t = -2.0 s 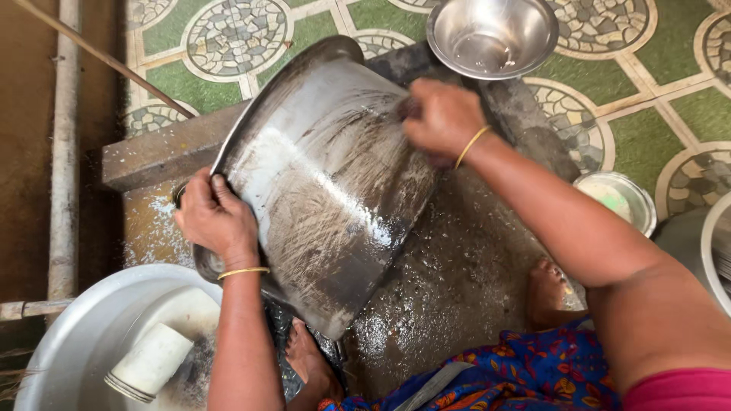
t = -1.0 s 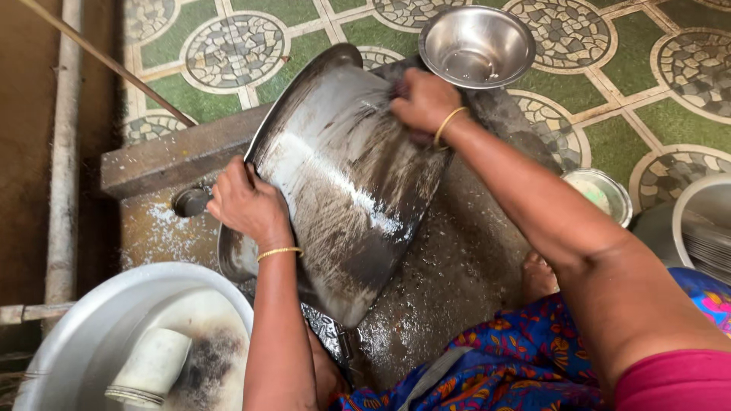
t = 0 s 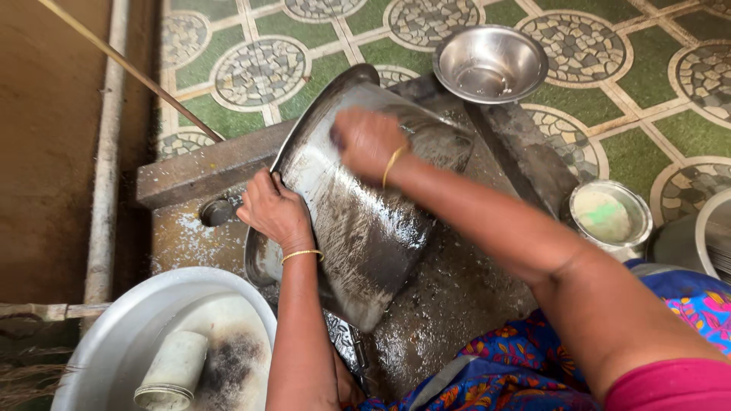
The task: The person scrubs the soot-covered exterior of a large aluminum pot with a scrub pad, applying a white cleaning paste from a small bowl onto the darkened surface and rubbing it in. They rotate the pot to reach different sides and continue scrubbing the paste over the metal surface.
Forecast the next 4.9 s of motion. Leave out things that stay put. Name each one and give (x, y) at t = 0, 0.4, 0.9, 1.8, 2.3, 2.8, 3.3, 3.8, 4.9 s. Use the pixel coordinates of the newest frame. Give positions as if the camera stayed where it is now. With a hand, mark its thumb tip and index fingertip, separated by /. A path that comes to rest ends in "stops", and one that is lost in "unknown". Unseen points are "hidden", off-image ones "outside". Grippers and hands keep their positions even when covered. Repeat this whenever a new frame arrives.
large sooty aluminum pot: (354, 196) (349, 190) (344, 190) (357, 181) (355, 184) (353, 191) (353, 188) (355, 190) (349, 193)
dark maroon scrub pad: (339, 135) (333, 241) (425, 152) (413, 204) (445, 118) (398, 215) (437, 122) (427, 117) (343, 196)
left hand: (277, 176)/(271, 172) (264, 186)/(260, 184) (262, 187)/(248, 177) (358, 184)/(331, 158) (374, 194)/(346, 165) (367, 205)/(340, 173) (370, 216)/(345, 183) (368, 221)/(340, 187) (372, 219)/(344, 197)
right hand: (344, 145)/(344, 136) (350, 262)/(334, 245) (432, 165)/(422, 153) (422, 209)/(420, 187) (440, 129)/(447, 117) (414, 213)/(406, 188) (433, 136)/(442, 120) (427, 134)/(430, 118) (356, 202)/(340, 179)

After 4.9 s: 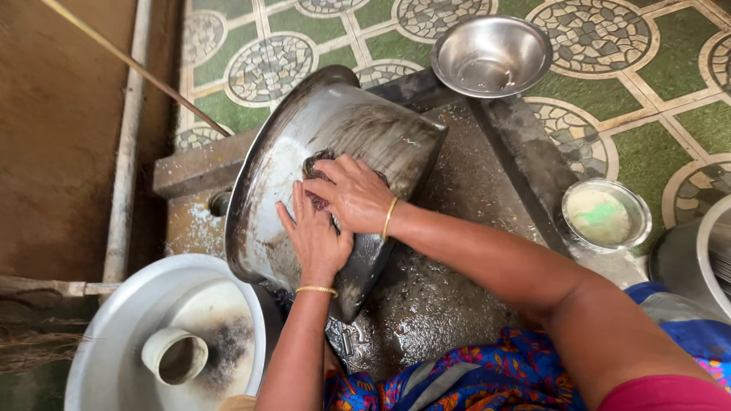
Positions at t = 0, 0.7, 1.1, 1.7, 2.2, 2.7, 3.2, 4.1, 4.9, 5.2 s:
dark maroon scrub pad: (318, 192) (341, 150) (304, 181) (363, 122) (370, 132) (396, 153) (429, 117) (412, 130) (419, 136) (424, 123)
left hand: (350, 214)/(324, 192) (357, 217)/(304, 188) (359, 217)/(307, 190) (353, 216)/(303, 185) (336, 209)/(303, 183) (327, 212)/(292, 187) (320, 218)/(285, 191) (319, 219)/(284, 192) (322, 219)/(286, 191) (324, 216)/(288, 187)
right hand: (330, 198)/(314, 175) (359, 150)/(354, 142) (320, 177)/(315, 163) (369, 133)/(370, 125) (383, 148)/(380, 133) (401, 161)/(399, 148) (420, 125)/(421, 111) (417, 138)/(411, 124) (422, 146)/(419, 129) (422, 132)/(418, 120)

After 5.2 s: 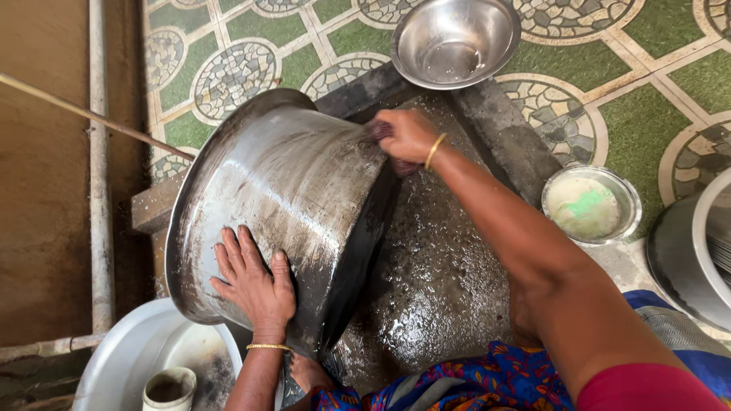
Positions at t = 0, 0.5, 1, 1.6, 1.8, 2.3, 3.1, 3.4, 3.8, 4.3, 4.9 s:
dark maroon scrub pad: (380, 131) (371, 126) (386, 125) (362, 123) (369, 121) (290, 198) (359, 134) (298, 235) (393, 123) (388, 139) (341, 213)
left hand: (282, 251)/(240, 227) (283, 252)/(241, 229) (281, 257)/(240, 232) (270, 266)/(230, 241) (271, 264)/(230, 238) (279, 251)/(239, 227) (290, 253)/(248, 228) (285, 246)/(245, 221) (286, 254)/(246, 229) stops
right hand: (379, 142)/(373, 129) (378, 136)/(371, 127) (389, 138)/(386, 128) (363, 138)/(360, 128) (372, 130)/(372, 122) (303, 208)/(289, 197) (367, 146)/(360, 135) (313, 233)/(302, 222) (396, 134)/(392, 122) (391, 148)/(379, 132) (346, 214)/(340, 197)

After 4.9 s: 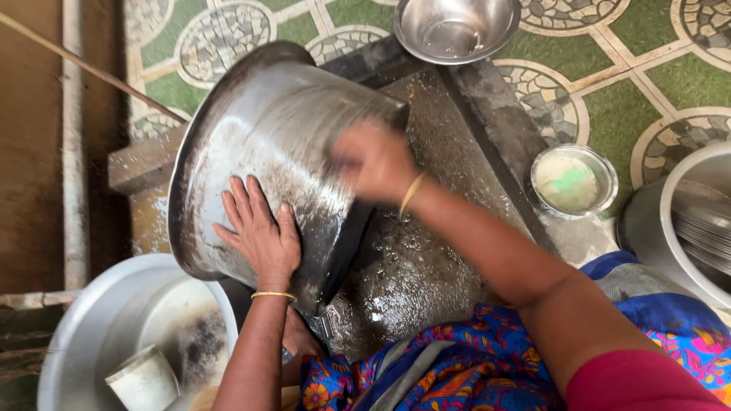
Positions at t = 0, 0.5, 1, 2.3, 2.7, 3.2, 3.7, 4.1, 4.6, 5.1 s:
large sooty aluminum pot: (283, 171) (284, 163) (280, 168) (300, 155) (298, 142) (295, 137) (294, 141) (296, 139) (295, 147) (300, 147)
dark maroon scrub pad: (345, 166) (375, 88) (327, 122) (340, 85) (356, 157) (362, 79) (365, 57) (347, 127) (332, 39) (333, 203)
left hand: (287, 205)/(249, 177) (298, 196)/(261, 168) (275, 202)/(253, 174) (324, 145)/(304, 107) (324, 129)/(304, 91) (325, 125)/(303, 87) (323, 140)/(299, 101) (322, 136)/(300, 98) (319, 157)/(298, 120) (298, 151)/(282, 119)
right hand: (349, 168)/(345, 150) (380, 103)/(372, 88) (336, 140)/(324, 116) (352, 103)/(343, 73) (385, 160)/(362, 146) (375, 94)/(372, 72) (373, 76)/(371, 53) (365, 141)/(359, 125) (332, 56)/(336, 27) (348, 207)/(326, 187)

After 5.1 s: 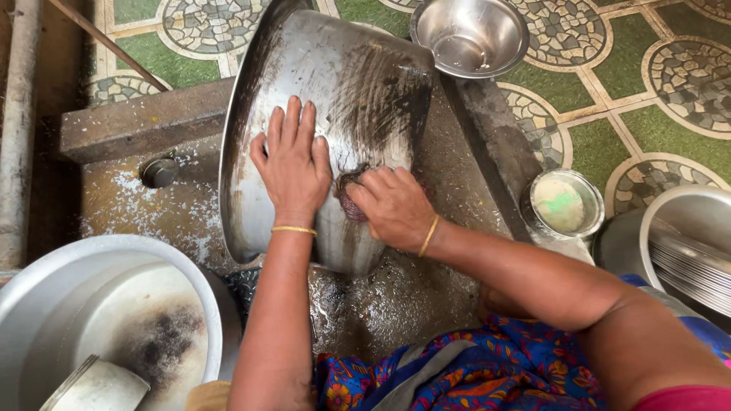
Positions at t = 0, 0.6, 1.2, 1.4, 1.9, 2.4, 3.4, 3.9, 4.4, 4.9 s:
large sooty aluminum pot: (323, 137) (323, 134) (322, 126) (322, 122) (317, 128) (315, 130) (317, 140) stops
dark maroon scrub pad: (355, 200) (349, 95) (373, 62) (402, 35) (405, 148) (400, 132) (393, 59) (396, 131) (417, 150) (389, 77)
left hand: (321, 140)/(308, 104) (323, 126)/(311, 88) (319, 131)/(308, 93) (320, 127)/(306, 90) (351, 119)/(333, 80) (348, 120)/(330, 83) (351, 130)/(333, 92) (354, 140)/(334, 101) (354, 135)/(335, 95) (352, 131)/(333, 93)
right hand: (369, 207)/(352, 182) (361, 112)/(365, 92) (377, 82)/(381, 51) (396, 56)/(405, 34) (406, 157)/(402, 128) (412, 142)/(408, 119) (403, 78)/(399, 54) (416, 133)/(403, 117) (433, 149)/(417, 135) (403, 89)/(396, 74)

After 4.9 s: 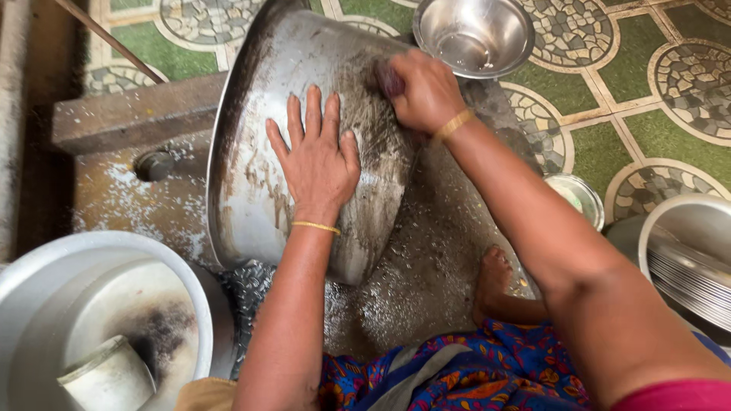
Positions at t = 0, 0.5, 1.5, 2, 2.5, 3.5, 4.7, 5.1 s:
dark maroon scrub pad: (388, 78) (339, 101) (407, 176) (395, 117) (378, 82) (400, 161) (390, 154) (383, 121)
left hand: (349, 133)/(331, 94) (336, 146)/(311, 104) (334, 148)/(314, 108) (334, 141)/(316, 100) (328, 147)/(315, 108) (340, 136)/(316, 95) (327, 142)/(301, 103) (331, 141)/(305, 101)
right hand: (402, 90)/(396, 75) (360, 107)/(347, 93) (419, 168)/(400, 158) (409, 120)/(395, 109) (380, 99)/(375, 79) (418, 157)/(403, 138) (404, 154)/(396, 136) (397, 126)/(387, 107)

